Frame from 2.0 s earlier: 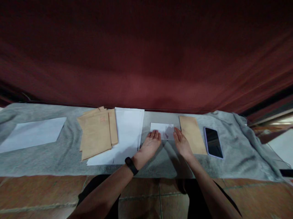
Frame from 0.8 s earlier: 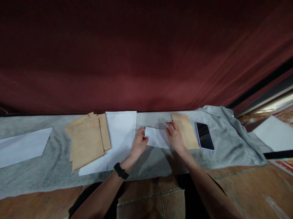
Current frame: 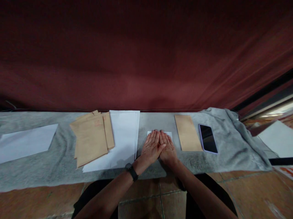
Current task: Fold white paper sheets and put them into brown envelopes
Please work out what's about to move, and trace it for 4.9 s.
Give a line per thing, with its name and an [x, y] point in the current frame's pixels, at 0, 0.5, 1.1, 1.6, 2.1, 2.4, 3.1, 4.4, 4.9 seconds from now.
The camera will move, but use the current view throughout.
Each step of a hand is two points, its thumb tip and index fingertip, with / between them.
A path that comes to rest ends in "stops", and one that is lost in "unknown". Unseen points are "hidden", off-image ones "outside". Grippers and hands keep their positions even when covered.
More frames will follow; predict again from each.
folded white paper sheet: [160, 140] [159, 140] [159, 139] [160, 140] [161, 142] [162, 143] [162, 127] [159, 140] [158, 140]
left hand: [164, 145]/[160, 133] [155, 143]/[151, 132] [158, 146]/[159, 134] [157, 146]/[152, 134] [156, 145]/[152, 134] [155, 143]/[150, 130] [156, 137]/[154, 132] [162, 144]/[156, 133] [155, 143]/[147, 132]
right hand: [159, 145]/[158, 134] [164, 144]/[166, 134] [160, 143]/[161, 133] [164, 138]/[164, 130] [164, 136]/[164, 132] [166, 138]/[166, 138] [167, 134]/[169, 133] [165, 137]/[164, 137] [166, 136]/[166, 138]

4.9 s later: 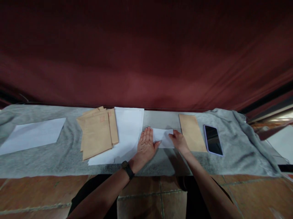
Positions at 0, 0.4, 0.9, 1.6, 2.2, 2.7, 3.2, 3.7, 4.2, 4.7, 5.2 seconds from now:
folded white paper sheet: [161, 138] [159, 137] [159, 139] [162, 125] [160, 139] [161, 139] [161, 139] [161, 139] [160, 140] [163, 145] [163, 145]
brown envelope: [97, 135] [97, 135] [97, 135] [97, 135] [97, 135] [97, 135] [97, 135] [94, 135] [102, 131] [144, 124] [149, 122]
left hand: [158, 142]/[151, 130] [161, 145]/[163, 135] [162, 145]/[162, 135] [160, 136]/[162, 124] [165, 146]/[164, 135] [161, 144]/[156, 131] [159, 143]/[154, 131] [100, 132]/[84, 130] [94, 123]/[93, 121] [140, 126]/[137, 122] [145, 125]/[142, 123]
right hand: [170, 135]/[170, 137] [162, 138]/[162, 129] [164, 143]/[165, 133] [175, 128]/[174, 127] [168, 143]/[164, 139] [166, 141]/[169, 130] [168, 135]/[173, 131] [170, 137]/[174, 135] [169, 135]/[171, 131] [161, 136]/[159, 131] [166, 131]/[166, 132]

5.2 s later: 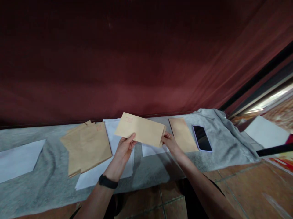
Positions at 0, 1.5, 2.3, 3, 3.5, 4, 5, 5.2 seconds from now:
folded white paper sheet: [154, 150] [154, 150] [154, 150] [154, 150] [154, 150] [154, 150] [162, 140] [164, 133]
brown envelope: [140, 130] [144, 143] [148, 146] [147, 147] [146, 149] [142, 144] [132, 145] [132, 144]
left hand: [137, 134]/[133, 132] [150, 154]/[152, 133] [154, 159]/[158, 137] [153, 159]/[159, 139] [153, 160]/[156, 137] [148, 153]/[152, 134] [137, 155]/[138, 131] [138, 154]/[138, 130]

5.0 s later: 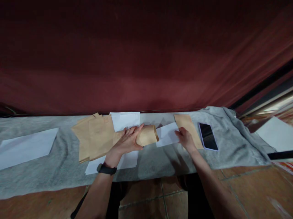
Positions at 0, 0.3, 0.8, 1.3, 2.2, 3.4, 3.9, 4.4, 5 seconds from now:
folded white paper sheet: [168, 134] [170, 128] [167, 132] [169, 131] [173, 128] hidden hidden hidden hidden
brown envelope: [136, 137] [136, 137] [138, 136] [148, 134] [150, 134] [153, 125] [159, 130] [158, 135] [157, 135]
left hand: [141, 148]/[143, 125] [142, 147]/[143, 124] [144, 145]/[145, 123] [152, 145]/[155, 123] [153, 144]/[156, 123] [156, 136]/[154, 133] [155, 139]/[155, 136] [150, 141]/[148, 135] [166, 127]/[168, 121]
right hand: [176, 132]/[178, 135] [180, 128]/[182, 129] [174, 133]/[177, 135] unknown

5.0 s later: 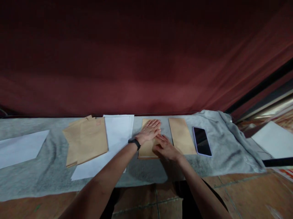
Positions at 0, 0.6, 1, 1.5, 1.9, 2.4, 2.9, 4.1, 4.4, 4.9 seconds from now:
left hand: [160, 131]/[162, 125] [158, 148]/[160, 139] [159, 163]/[160, 151] [160, 167]/[162, 155] [160, 167]/[160, 155] [152, 158]/[155, 159] [150, 158]/[156, 156] [149, 153]/[154, 143] [149, 152]/[150, 142] [153, 141]/[155, 132]
right hand: [156, 146]/[151, 138] [158, 138]/[154, 134] [154, 140]/[152, 132] [153, 138]/[154, 128] [150, 147]/[149, 137] [155, 136]/[155, 128] [153, 145]/[150, 137] [155, 150]/[152, 140] [156, 151]/[153, 140] [155, 151]/[154, 139]

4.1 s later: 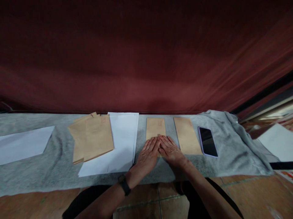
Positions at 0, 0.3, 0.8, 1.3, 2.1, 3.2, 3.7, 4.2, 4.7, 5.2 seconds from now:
left hand: [155, 152]/[160, 142] [155, 151]/[155, 140] [158, 140]/[160, 131] [160, 135]/[162, 129] [161, 134]/[162, 127] [153, 149]/[155, 138] [159, 155]/[160, 143] [163, 169]/[161, 152] [161, 164]/[158, 148] [162, 165]/[162, 150]
right hand: [161, 149]/[157, 139] [161, 150]/[158, 139] [161, 150]/[159, 138] [161, 150]/[160, 138] [160, 149]/[161, 139] [156, 156]/[156, 143] [162, 154]/[161, 142] [165, 154]/[163, 142] [160, 151]/[157, 142] [160, 132]/[161, 124]

